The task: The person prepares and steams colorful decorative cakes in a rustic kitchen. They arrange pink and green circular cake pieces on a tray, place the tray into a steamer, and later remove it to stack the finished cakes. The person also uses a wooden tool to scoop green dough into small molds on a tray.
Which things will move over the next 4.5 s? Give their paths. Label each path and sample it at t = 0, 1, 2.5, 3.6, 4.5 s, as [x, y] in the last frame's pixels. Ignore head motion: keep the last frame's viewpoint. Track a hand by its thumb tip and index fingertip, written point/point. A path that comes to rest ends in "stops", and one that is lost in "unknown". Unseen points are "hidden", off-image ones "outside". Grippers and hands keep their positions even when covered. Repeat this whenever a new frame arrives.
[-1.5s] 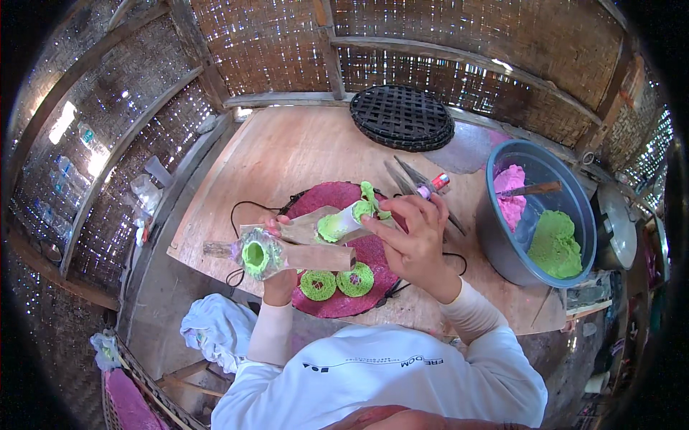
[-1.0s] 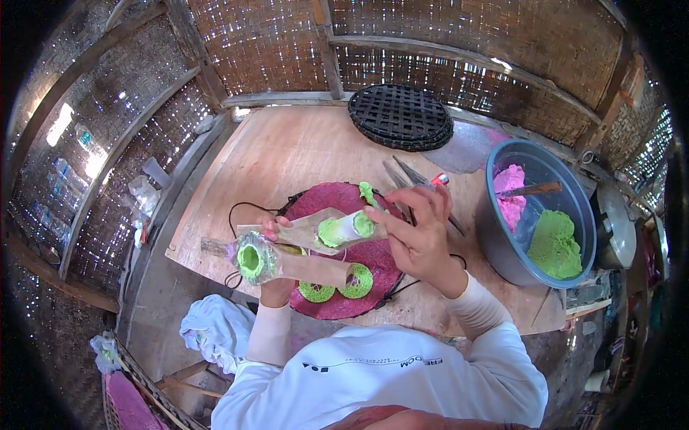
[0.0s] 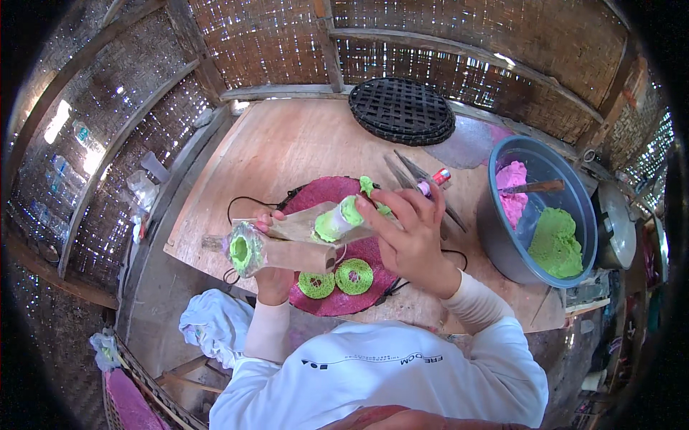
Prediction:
wooden dough press with barrel: [252, 252] [246, 231] [315, 217] [316, 215] [291, 178]
wooden plunger with white piston: [328, 225] [244, 187] [301, 184] [311, 179] hidden
thin wooden spatula: [378, 201] [393, 201] [365, 209] [383, 217] [366, 175]
left hand: [256, 241]/[261, 229] [253, 202]/[230, 199] [319, 214]/[318, 189] [326, 211]/[318, 188] [315, 177]/[293, 167]
right hand: [387, 226]/[366, 200] [413, 214]/[411, 220] [356, 223]/[346, 215] [431, 240]/[427, 218] [412, 210]/[399, 179]

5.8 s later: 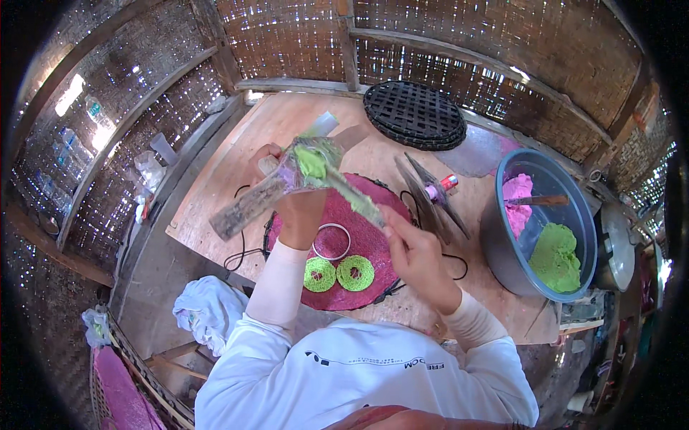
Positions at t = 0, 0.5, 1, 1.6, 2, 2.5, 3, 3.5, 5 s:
wooden dough press with barrel: [304, 169] [200, 175] [257, 202] [326, 266] [315, 217] [319, 219] [318, 230] [311, 213] [274, 215]
wooden plunger with white piston: [313, 132] [288, 192] [402, 220] [337, 248] [346, 202] [335, 204] [332, 215] [340, 211] [272, 187]
thin wooden spatula: [358, 201] [390, 218] [365, 222] stops
left hand: [320, 156]/[293, 150] [217, 179]/[217, 162] [284, 210]/[274, 188] [342, 287]/[338, 256] [315, 244]/[322, 189] [250, 165]/[267, 164] [259, 174]/[266, 186] [267, 171]/[273, 187] [292, 210]/[284, 193]
right hand: [391, 231]/[386, 209] [397, 212]/[390, 209] [429, 199]/[382, 201] [333, 303]/[348, 221] [363, 240]/[351, 247] [371, 215]/[371, 244] [360, 226]/[377, 250] [363, 219]/[391, 232] [332, 246]/[314, 230]

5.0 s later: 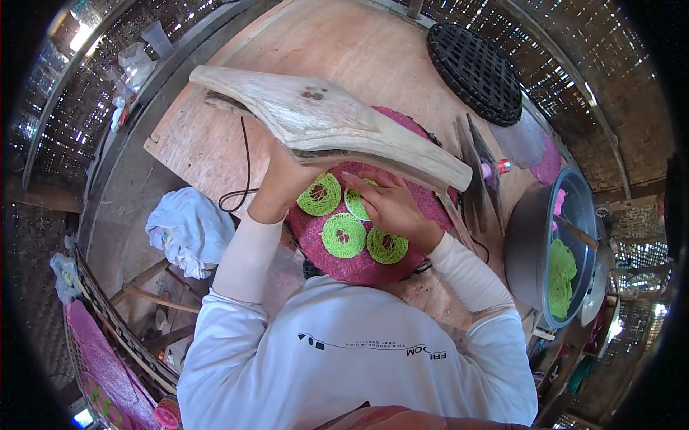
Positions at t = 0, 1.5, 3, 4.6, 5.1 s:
wooden dough press with barrel: [312, 157] [331, 124] [315, 114] [304, 92] [362, 211]
wooden plunger with white piston: [318, 116] [371, 109] [351, 118] [357, 119] [437, 204]
white ring mold: [364, 199] [345, 152] stops
left hand: [341, 156]/[334, 129] [362, 142]/[355, 78] [256, 62]/[262, 81] [400, 158]/[406, 130] [355, 230]/[378, 198]
right hand: [365, 201]/[348, 177] [412, 161]/[395, 165] [376, 133]/[401, 145] [411, 129]/[426, 107] [423, 177]/[436, 152]

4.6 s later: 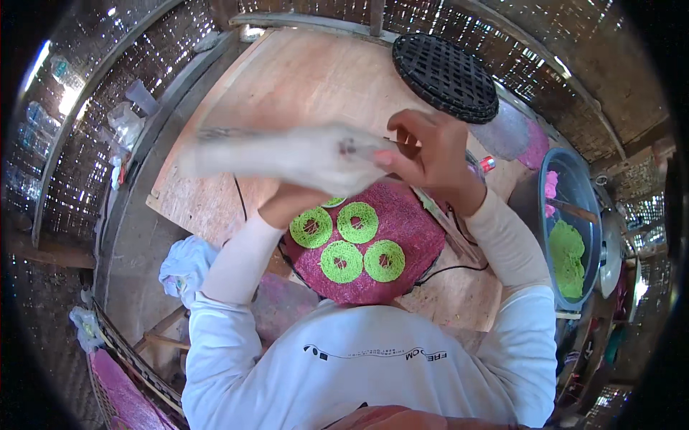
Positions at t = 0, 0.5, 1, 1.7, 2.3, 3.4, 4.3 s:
wooden dough press with barrel: [280, 138] [346, 238] [328, 245] [341, 244] [267, 201] [265, 205] [282, 204]
wooden plunger with white piston: [328, 156] [402, 224] [516, 226] [505, 181] [365, 182] [365, 188] [344, 140]
thin wooden spatula: [439, 217] [439, 217] [439, 217] [439, 217] [439, 217] [439, 217] [426, 203]
left hand: [377, 182]/[379, 154] [343, 256]/[359, 225] [348, 267]/[361, 235] [368, 253]/[373, 218] [278, 189]/[284, 183] [277, 190]/[284, 187] [292, 172]/[269, 149]
right hand: [376, 156]/[392, 130] [383, 202]/[392, 178] [591, 195]/[600, 191] [562, 179]/[558, 186] [447, 205]/[442, 198] [489, 200]/[488, 202] [443, 223]/[451, 218]

